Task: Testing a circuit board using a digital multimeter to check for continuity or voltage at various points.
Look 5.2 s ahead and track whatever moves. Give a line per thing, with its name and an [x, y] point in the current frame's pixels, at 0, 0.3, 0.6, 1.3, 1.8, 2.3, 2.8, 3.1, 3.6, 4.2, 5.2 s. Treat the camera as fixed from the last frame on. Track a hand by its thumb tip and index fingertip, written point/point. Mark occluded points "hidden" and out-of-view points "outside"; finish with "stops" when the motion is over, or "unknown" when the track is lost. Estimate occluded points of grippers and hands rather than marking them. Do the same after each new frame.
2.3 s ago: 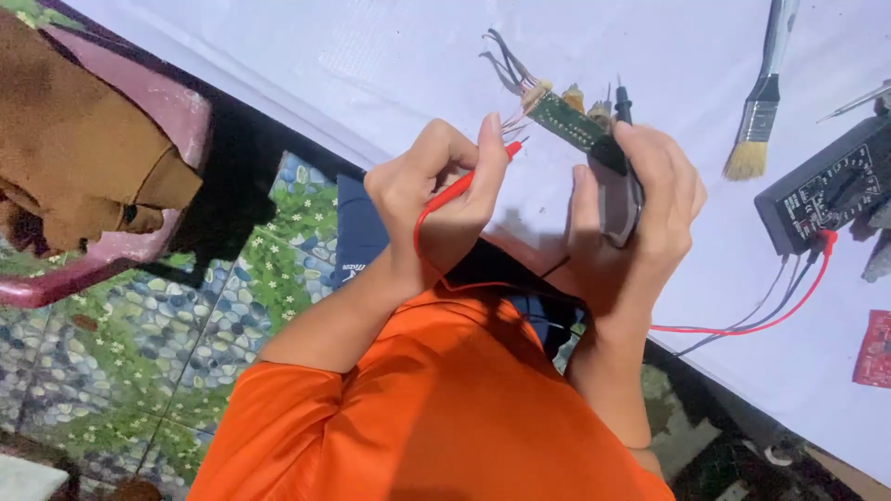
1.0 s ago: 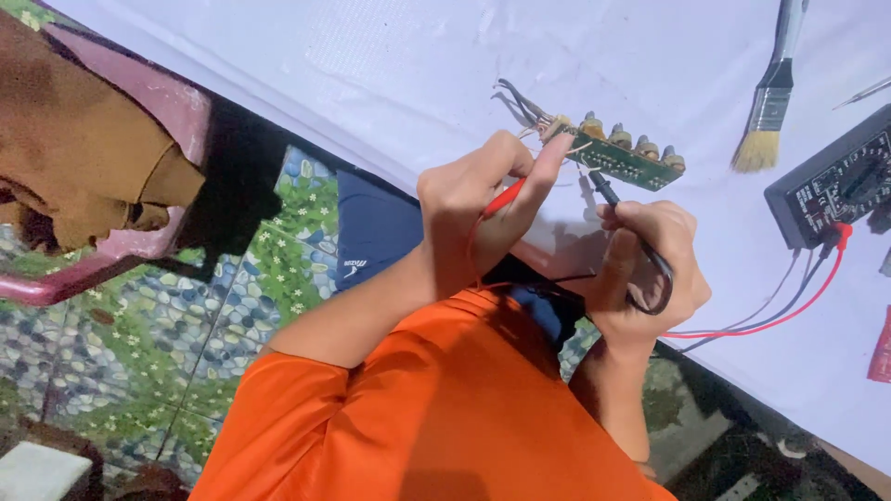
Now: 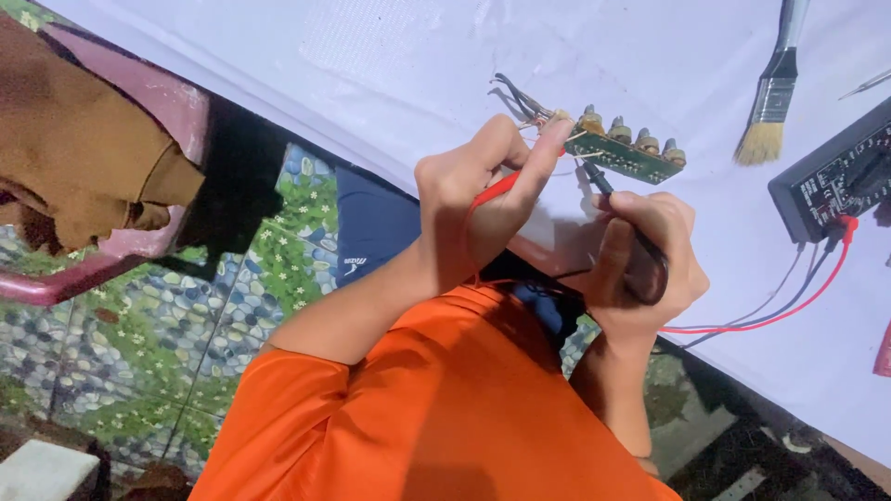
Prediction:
left hand: [559, 134]/[506, 182] [557, 135]/[505, 181] [557, 137]/[507, 181] [556, 140]/[507, 181] [557, 142]/[504, 190] [570, 150]/[513, 192] [566, 149]/[517, 189] [565, 151]/[553, 158] [564, 147]/[528, 177] [561, 143]/[510, 188] [555, 141]/[505, 190]

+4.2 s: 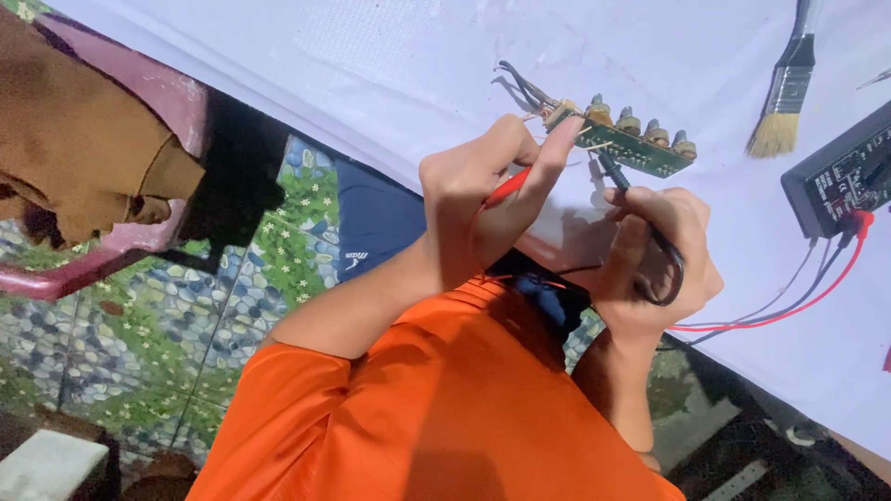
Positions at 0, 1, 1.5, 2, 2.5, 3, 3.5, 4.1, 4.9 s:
red multimeter probe: [522, 177] [519, 176] [519, 176] [520, 177] [520, 177] [520, 178] [550, 192] [538, 186] [536, 212]
black multimeter probe: [624, 188] [624, 189] [624, 189] [619, 190] [618, 188] [617, 188] [641, 197] [640, 195] [631, 194]
left hand: [569, 138]/[515, 185] [563, 135]/[509, 187] [563, 134]/[511, 184] [562, 134]/[508, 185] [563, 135]/[511, 184] [565, 138]/[511, 188] [603, 148]/[550, 198] [593, 149]/[544, 184] [576, 177]/[529, 221]
right hand: [641, 217]/[625, 200] [639, 215]/[627, 199] [638, 220]/[629, 200] [633, 214]/[625, 197] [633, 214]/[625, 198] [631, 215]/[621, 197] [655, 228]/[645, 209] [653, 224]/[646, 204] [644, 223]/[633, 204]

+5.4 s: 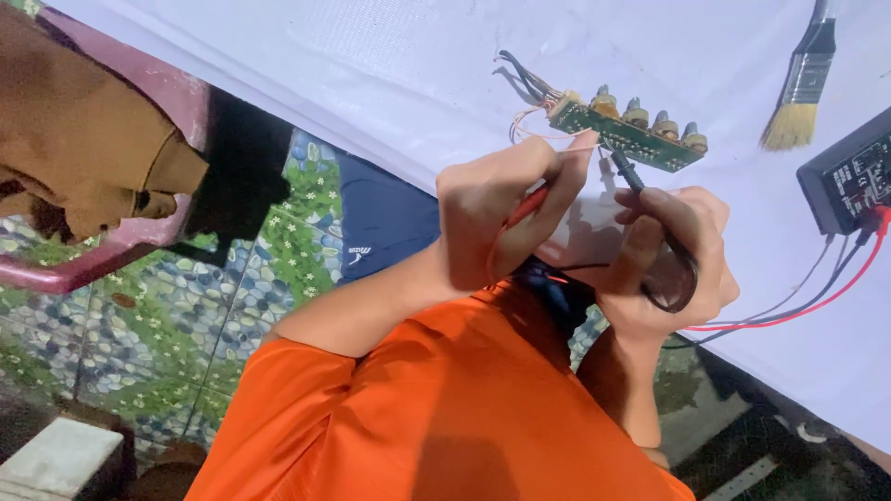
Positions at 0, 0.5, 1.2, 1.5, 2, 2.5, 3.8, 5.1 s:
red multimeter probe: [542, 193] [549, 189] [548, 189] [546, 190] [544, 189] [543, 188] [544, 186] [549, 175]
black multimeter probe: [639, 189] [640, 184] [642, 185] [640, 184] [636, 182] [636, 182] [649, 176] [649, 171]
left hand: [589, 156]/[530, 207] [602, 149]/[545, 202] [602, 148]/[539, 198] [595, 154]/[553, 195] [593, 149]/[542, 198] [593, 146]/[539, 196] [596, 154]/[590, 151] [606, 139]/[575, 173]
right hand: [652, 221]/[641, 201] [656, 217]/[647, 198] [658, 217]/[647, 197] [657, 217]/[648, 197] [650, 210]/[645, 192] [651, 210]/[641, 195] [665, 223]/[665, 196] [659, 213]/[663, 190]

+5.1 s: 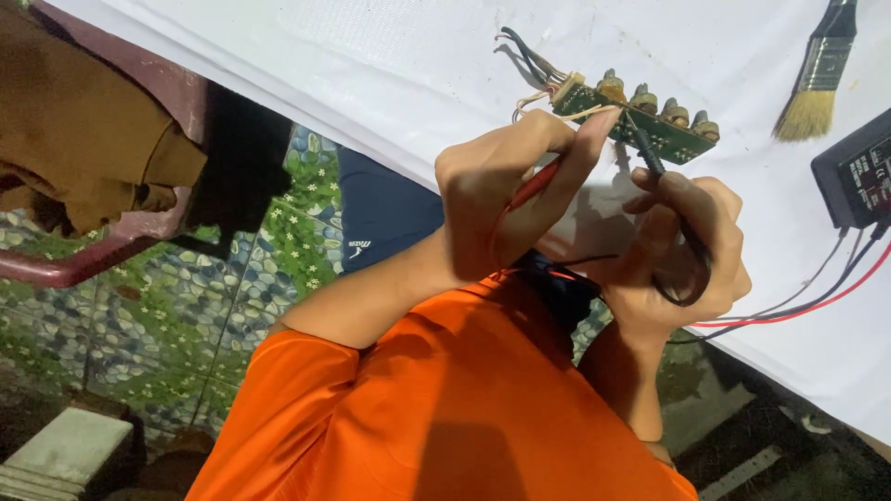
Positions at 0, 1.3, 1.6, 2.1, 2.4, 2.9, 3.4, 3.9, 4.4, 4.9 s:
red multimeter probe: [548, 171] [492, 158] [486, 188] [514, 171] [516, 168] [515, 165] [515, 166] [514, 166] [523, 166] [521, 167]
black multimeter probe: [654, 166] [636, 172] [611, 169] [603, 171] [605, 165] [606, 165] [606, 166] [605, 166] [616, 168] [617, 169]
left hand: [608, 133]/[575, 169] [537, 103]/[501, 160] [554, 145]/[503, 180] [558, 130]/[512, 193] [564, 127]/[532, 163] [556, 123]/[532, 166] [555, 122]/[527, 165] [556, 121]/[529, 162] [570, 125]/[543, 161] [569, 123]/[539, 157]
right hand: [664, 210]/[669, 186] [654, 206]/[642, 189] [622, 201]/[620, 187] [618, 203]/[608, 197] [621, 195]/[610, 188] [622, 199]/[615, 191] [624, 199]/[613, 187] [625, 198]/[613, 190] [632, 203]/[624, 186] [634, 203]/[627, 187]

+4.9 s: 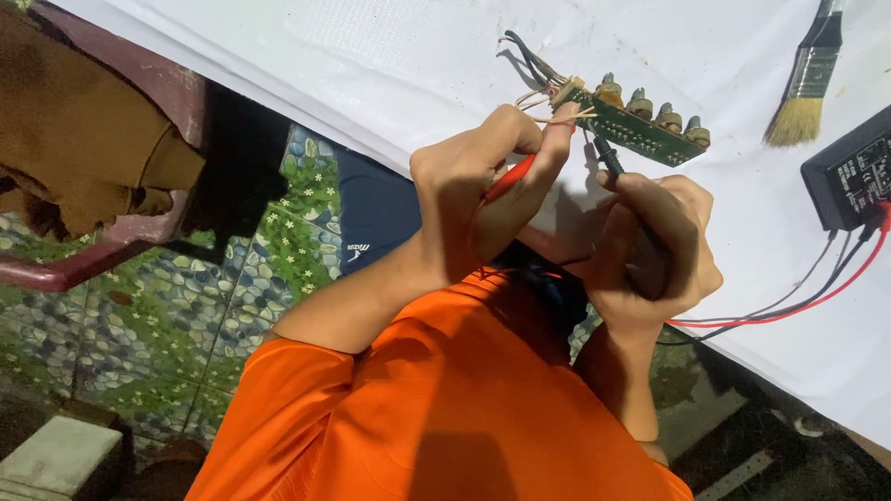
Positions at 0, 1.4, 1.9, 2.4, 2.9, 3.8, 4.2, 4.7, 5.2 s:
red multimeter probe: [523, 167] [521, 166] [520, 166] [519, 162] [521, 152] [523, 150] [522, 150] [521, 150] [508, 151]
black multimeter probe: [615, 170] [611, 171] [609, 166] [621, 154] [619, 147] stops
left hand: [570, 125]/[541, 158] [559, 113]/[528, 163] [559, 117]/[531, 161] [559, 112]/[540, 153] [558, 97]/[541, 140] [560, 95]/[529, 150] [560, 97]/[531, 149] [558, 94]/[524, 152] [541, 98]/[516, 154]

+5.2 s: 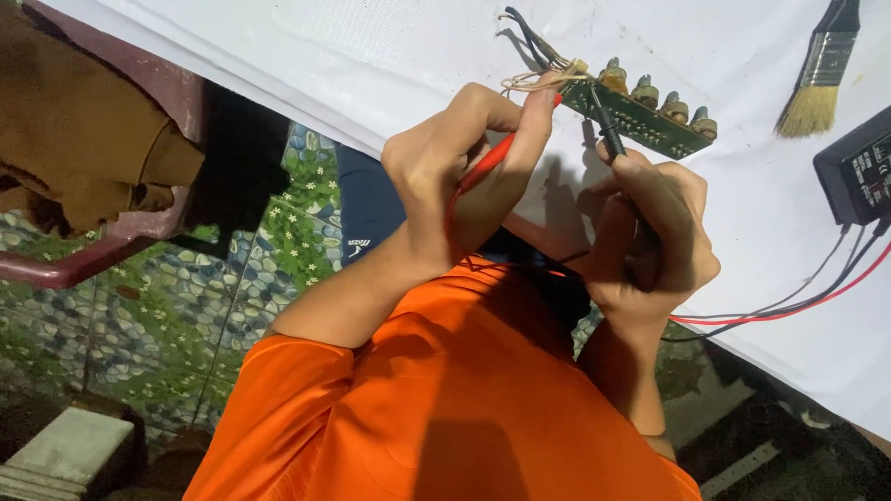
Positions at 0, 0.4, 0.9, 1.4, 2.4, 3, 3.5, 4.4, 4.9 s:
red multimeter probe: [503, 147] [506, 148] [505, 147] [505, 148] [502, 154] [493, 172] [493, 179] [499, 172] [501, 171]
black multimeter probe: [614, 146] [610, 145] [608, 142] [608, 143] [590, 146] [594, 185] [587, 191] [587, 193] [583, 185]
left hand: [537, 92]/[511, 151] [541, 89]/[513, 151] [543, 88]/[513, 148] [541, 87]/[513, 148] [540, 101]/[508, 156] [535, 117]/[505, 168] [522, 129]/[497, 181] [520, 122]/[496, 172] [525, 116]/[501, 173]
right hand: [624, 198]/[622, 168] [624, 194]/[616, 169] [619, 193]/[616, 166] [618, 190]/[614, 167] [608, 191]/[596, 172] [599, 205]/[593, 169] [588, 217]/[587, 181] stops

